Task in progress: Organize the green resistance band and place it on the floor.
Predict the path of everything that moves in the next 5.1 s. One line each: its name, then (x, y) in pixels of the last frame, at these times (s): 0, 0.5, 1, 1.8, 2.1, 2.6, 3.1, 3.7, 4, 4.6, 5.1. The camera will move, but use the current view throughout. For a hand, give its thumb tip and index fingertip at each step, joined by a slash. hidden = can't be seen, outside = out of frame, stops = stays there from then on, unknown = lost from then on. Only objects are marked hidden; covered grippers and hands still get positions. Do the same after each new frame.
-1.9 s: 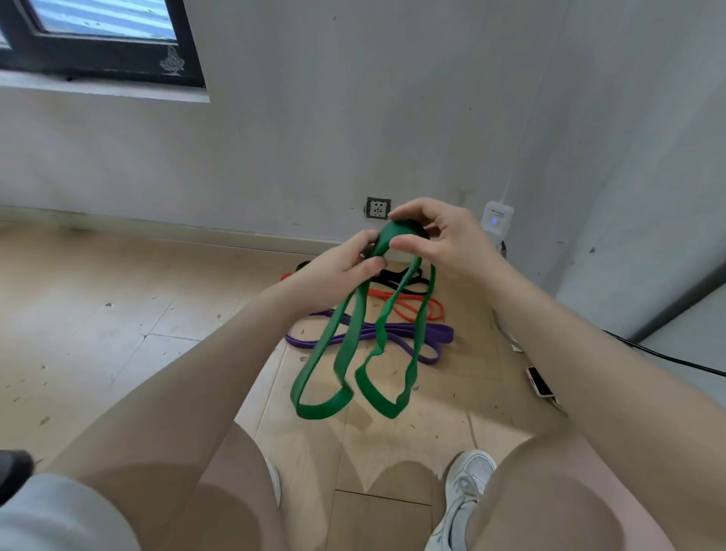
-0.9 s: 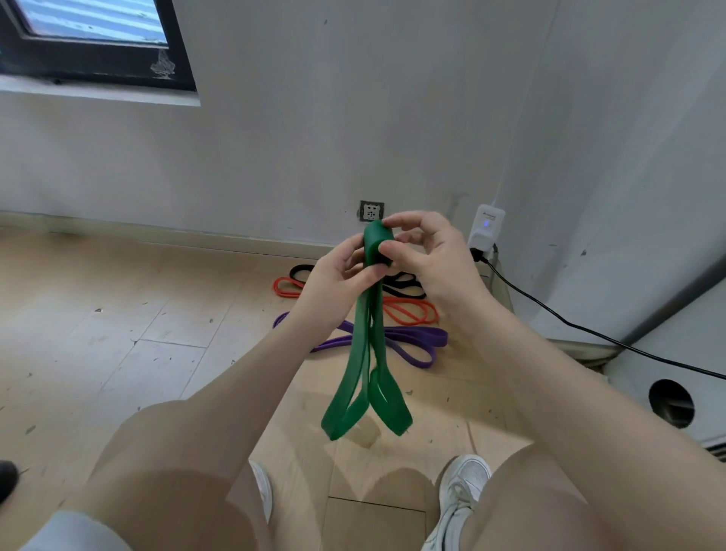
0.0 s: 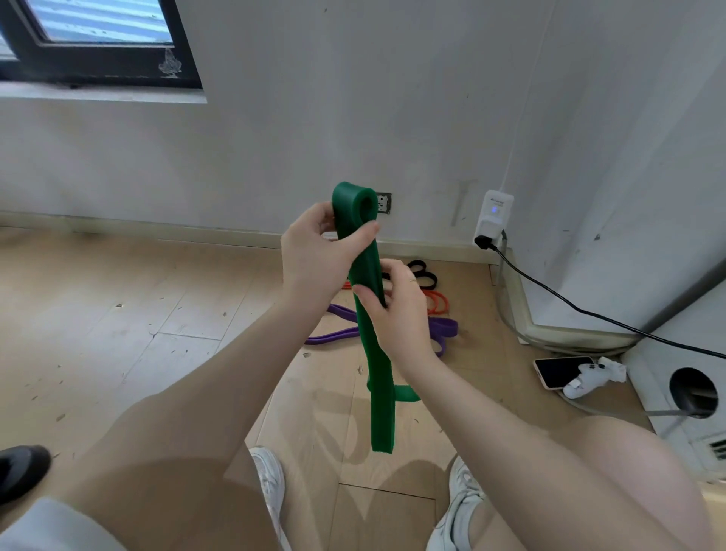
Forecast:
green resistance band: (370, 324) (385, 311) (343, 360) (353, 372) (371, 391) (366, 377) (370, 370) (373, 373) (374, 368) (362, 351) (360, 342)
left hand: (375, 220)/(359, 210) (322, 265)/(323, 270) (297, 346)/(288, 341) (337, 378)/(343, 351) (353, 406)/(364, 371) (360, 397)/(357, 385) (362, 379)/(365, 361) (355, 382)/(365, 366) (361, 383)/(367, 369) (304, 363)/(312, 351) (310, 341)/(315, 321)
right hand: (355, 282)/(364, 262) (392, 328)/(399, 304) (352, 362)/(354, 358) (393, 359)/(396, 349) (433, 399)/(444, 395) (442, 358)/(455, 352) (442, 397)/(440, 393) (460, 382)/(457, 377) (390, 376)/(395, 353) (417, 353)/(411, 348) (411, 350)/(411, 338)

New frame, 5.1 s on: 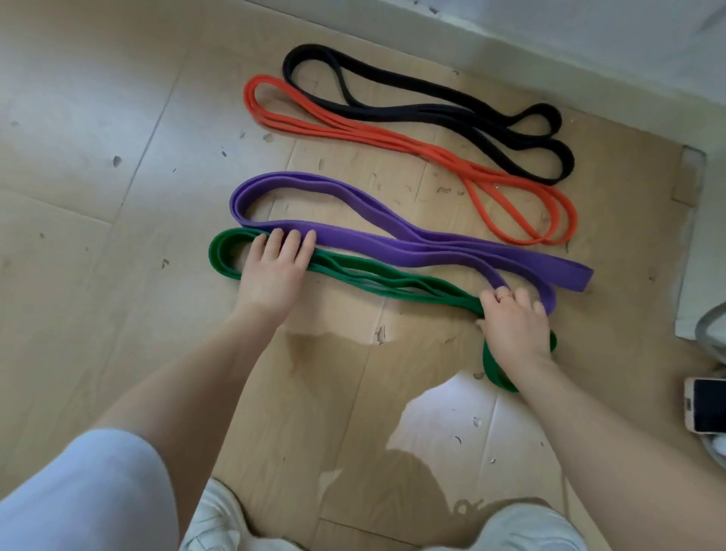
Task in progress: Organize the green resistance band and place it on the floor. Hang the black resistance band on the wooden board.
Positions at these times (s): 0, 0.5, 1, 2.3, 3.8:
green resistance band: (388, 281) (401, 289) stops
black resistance band: (431, 111) (431, 111) (431, 111) (406, 81) hidden
left hand: (292, 264)/(305, 222) (232, 270)/(250, 217) outside outside unknown
right hand: (479, 316)/(484, 290) (494, 371)/(490, 323) (399, 457)/(411, 329) outside unknown

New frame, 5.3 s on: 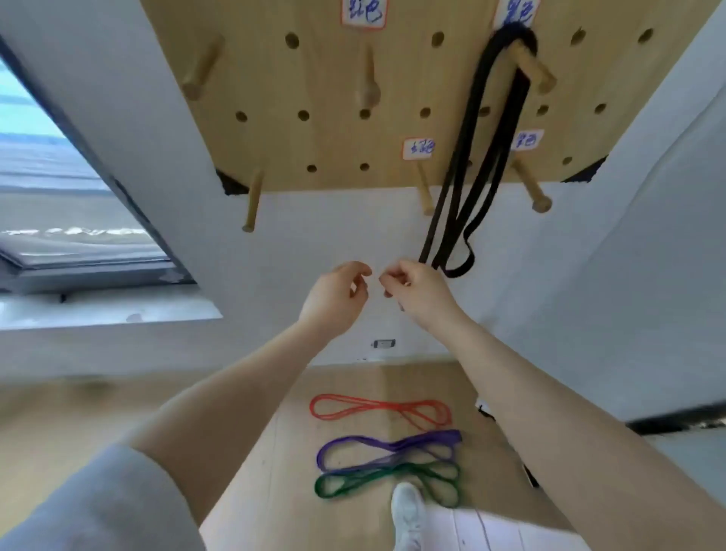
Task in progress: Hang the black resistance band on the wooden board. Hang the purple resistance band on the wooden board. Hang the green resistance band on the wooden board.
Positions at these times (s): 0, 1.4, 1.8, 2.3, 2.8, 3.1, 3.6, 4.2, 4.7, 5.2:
purple resistance band: (391, 450) (390, 443) (369, 426) (263, 417) (394, 401) (470, 327) (518, 251) (469, 254) (492, 239) (492, 239)
left hand: (361, 280)/(370, 270) (330, 448)/(321, 446) (348, 428)/(335, 421) (227, 390)/(210, 379) (395, 299)/(385, 287) (532, 225)/(527, 212) (533, 166)/(534, 151) (515, 166)/(505, 166) (345, 391)/(348, 382) (300, 510)/(301, 508)
right hand: (381, 274)/(380, 282) (332, 439)/(332, 432) (358, 421)/(356, 411) (240, 396)/(247, 371) (413, 301)/(416, 291) (550, 219)/(553, 207) (553, 159)/(551, 149) (534, 172)/(531, 169) (408, 374)/(404, 378) (335, 490)/(334, 485)

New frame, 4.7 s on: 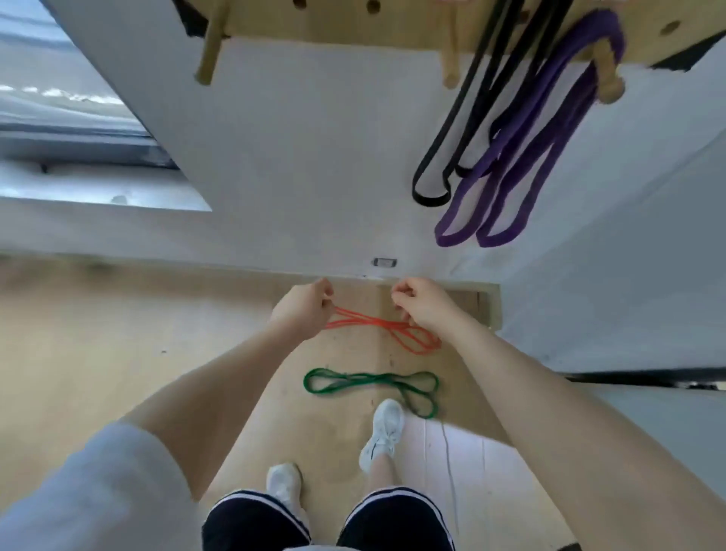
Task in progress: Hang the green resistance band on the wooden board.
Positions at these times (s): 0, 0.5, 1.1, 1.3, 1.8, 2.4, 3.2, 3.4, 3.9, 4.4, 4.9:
green resistance band: (377, 379) (377, 379) (370, 379) (373, 380) (348, 360) (258, 332) (410, 225) (419, 166) (410, 175) (429, 170) (429, 170)
left hand: (325, 300)/(330, 292) (280, 400)/(283, 398) (309, 383)/(303, 382) (308, 381)/(305, 381) (318, 354)/(308, 349) (206, 323)/(199, 297) (444, 62)/(461, 24) outside (436, 25)/(432, 29) (331, 136)/(335, 122) (226, 306)/(235, 301)
right hand: (395, 291)/(391, 295) (315, 388)/(315, 384) (320, 370)/(323, 364) (320, 370)/(324, 368) (338, 348)/(335, 347) (201, 341)/(213, 288) (457, 67)/(462, 36) outside (460, 20)/(463, 26) (462, 129)/(460, 115) (306, 324)/(302, 324)

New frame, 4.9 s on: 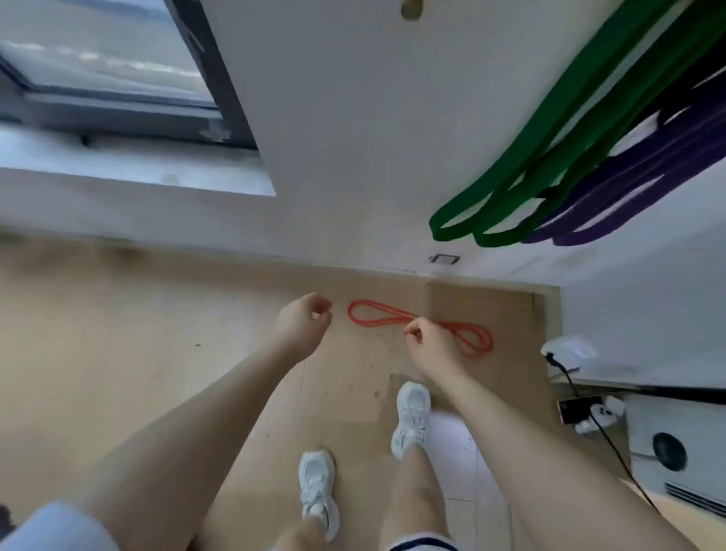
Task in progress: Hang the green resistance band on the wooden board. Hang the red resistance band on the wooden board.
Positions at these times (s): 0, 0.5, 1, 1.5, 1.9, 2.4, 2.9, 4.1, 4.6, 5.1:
red resistance band: (417, 320) (417, 320) (417, 321) (388, 313) (346, 288) (527, 237) outside outside outside outside
left hand: (326, 311)/(331, 305) (347, 327)/(342, 321) (356, 316)/(354, 312) (375, 296)/(369, 289) (366, 240)/(370, 229) unknown
right hand: (410, 334)/(402, 332) (376, 320)/(373, 319) (374, 313)/(374, 308) (398, 293)/(404, 285) (395, 243)/(401, 228) outside unknown

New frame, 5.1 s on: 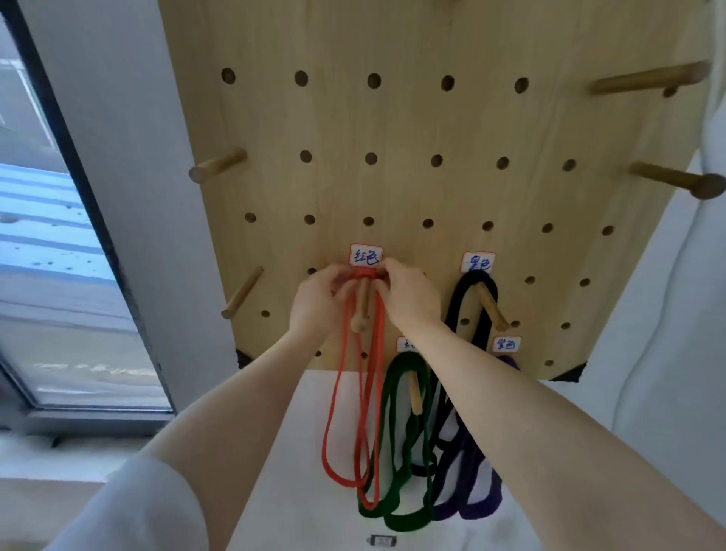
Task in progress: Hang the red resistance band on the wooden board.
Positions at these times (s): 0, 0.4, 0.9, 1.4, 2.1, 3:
red resistance band: (360, 386) (366, 380) (364, 381) (363, 361) (369, 350) (376, 345)
left hand: (352, 280)/(361, 275) (352, 269)/(352, 272) (346, 296)/(347, 293) (344, 412)/(345, 411) (325, 414)/(323, 414) (346, 430)/(330, 420)
right hand: (377, 274)/(376, 269) (381, 267)/(382, 272) (377, 282)/(381, 283) (378, 422)/(377, 409) (365, 426)/(363, 450) (358, 435)/(365, 428)

